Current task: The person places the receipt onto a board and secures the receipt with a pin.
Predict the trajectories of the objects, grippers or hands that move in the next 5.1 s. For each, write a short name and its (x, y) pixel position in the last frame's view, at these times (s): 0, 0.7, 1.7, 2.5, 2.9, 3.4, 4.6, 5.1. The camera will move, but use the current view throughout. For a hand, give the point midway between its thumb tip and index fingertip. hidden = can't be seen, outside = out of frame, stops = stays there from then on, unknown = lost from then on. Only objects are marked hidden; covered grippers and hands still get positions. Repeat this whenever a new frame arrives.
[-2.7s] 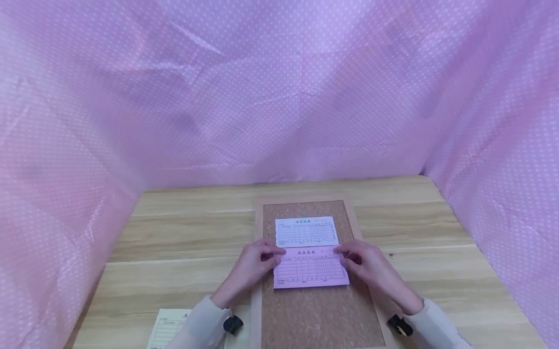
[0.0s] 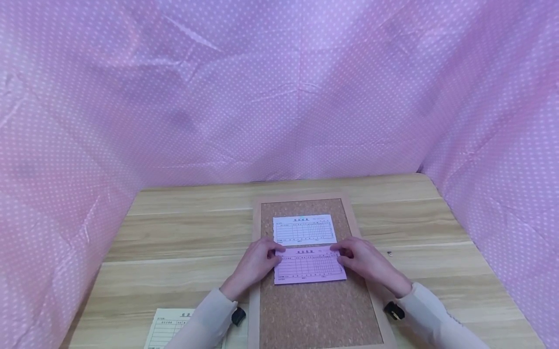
right hand: (335, 257) (336, 257) (333, 264) (334, 263) (338, 259) (355, 247) (399, 242) (401, 247)

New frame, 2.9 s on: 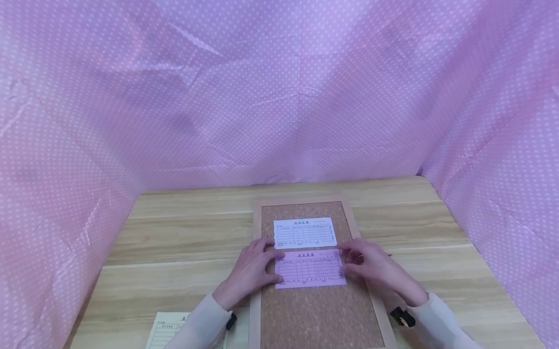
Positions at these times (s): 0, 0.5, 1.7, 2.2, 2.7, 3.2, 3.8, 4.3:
right hand: (339, 261) (355, 249) (399, 244) (401, 249) (399, 251) (392, 255) (391, 256) (390, 259)

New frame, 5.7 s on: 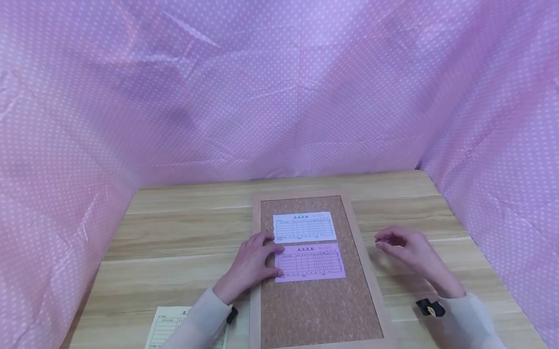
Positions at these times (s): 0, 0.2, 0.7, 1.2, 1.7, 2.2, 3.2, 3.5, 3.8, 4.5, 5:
small dark push pin: (376, 241) (369, 241) (346, 245) (330, 244) (319, 243) (311, 244) (308, 247) stops
right hand: (378, 245) (370, 246) (346, 250) (330, 250) (317, 248) (310, 249) (307, 250) stops

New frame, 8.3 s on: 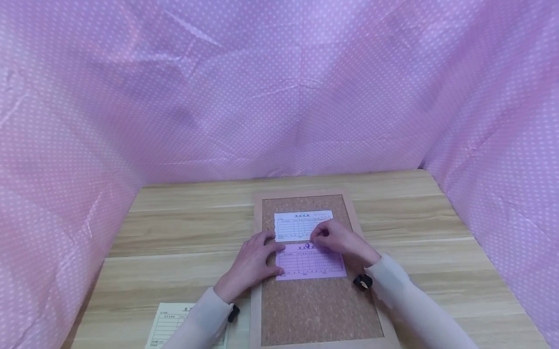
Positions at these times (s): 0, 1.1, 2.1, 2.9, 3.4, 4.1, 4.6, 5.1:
pale yellow receipt: (171, 323) (171, 323) (171, 323) (171, 323) (188, 329) (187, 318) (195, 292) (231, 277)
left hand: (282, 261) (277, 260) (216, 267) (168, 294) (164, 315) (161, 312) (163, 287) (202, 271)
right hand: (312, 243) (327, 244) (328, 258) (328, 260) (328, 259) (330, 256) (325, 254) (323, 253)

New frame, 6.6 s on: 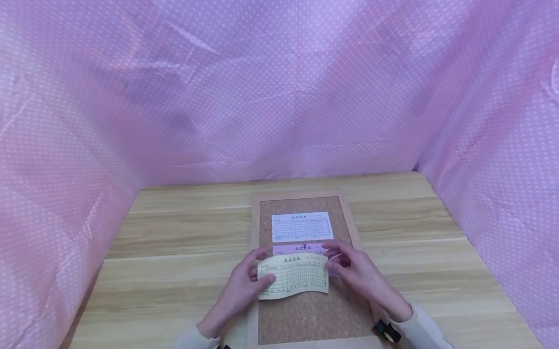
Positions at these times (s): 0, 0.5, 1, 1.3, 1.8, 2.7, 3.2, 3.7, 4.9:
pale yellow receipt: (293, 275) (300, 278) (306, 285) (308, 289) (310, 294) stops
left hand: (272, 266) (277, 272) (274, 279) (276, 281) (277, 286) (278, 289) (277, 290) (278, 292) (266, 275)
right hand: (323, 259) (330, 262) (337, 270) (339, 275) (339, 281) (338, 282) (336, 285) (337, 285) (350, 266)

